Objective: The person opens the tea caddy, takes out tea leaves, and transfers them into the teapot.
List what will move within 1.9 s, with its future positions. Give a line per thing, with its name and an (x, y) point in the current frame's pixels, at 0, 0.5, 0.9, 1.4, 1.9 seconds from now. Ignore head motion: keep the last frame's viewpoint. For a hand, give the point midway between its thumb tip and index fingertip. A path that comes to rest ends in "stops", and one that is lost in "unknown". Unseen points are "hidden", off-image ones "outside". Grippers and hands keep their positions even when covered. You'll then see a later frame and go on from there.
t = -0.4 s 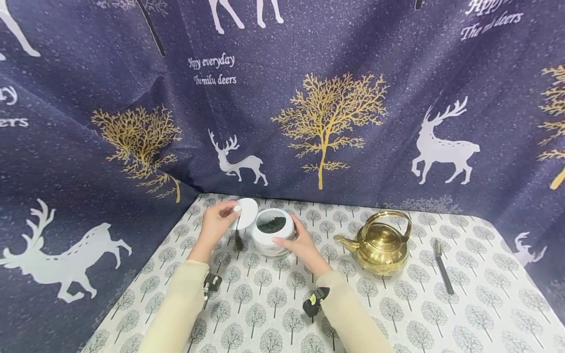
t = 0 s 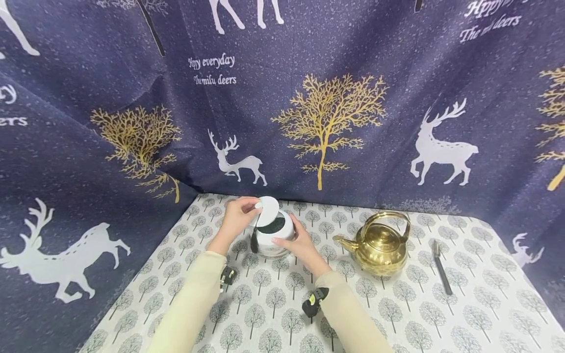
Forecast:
white tea caddy lid with dark tassel: (267, 210) (274, 216) (276, 218) (276, 218) hidden
left hand: (258, 207) (267, 212) stops

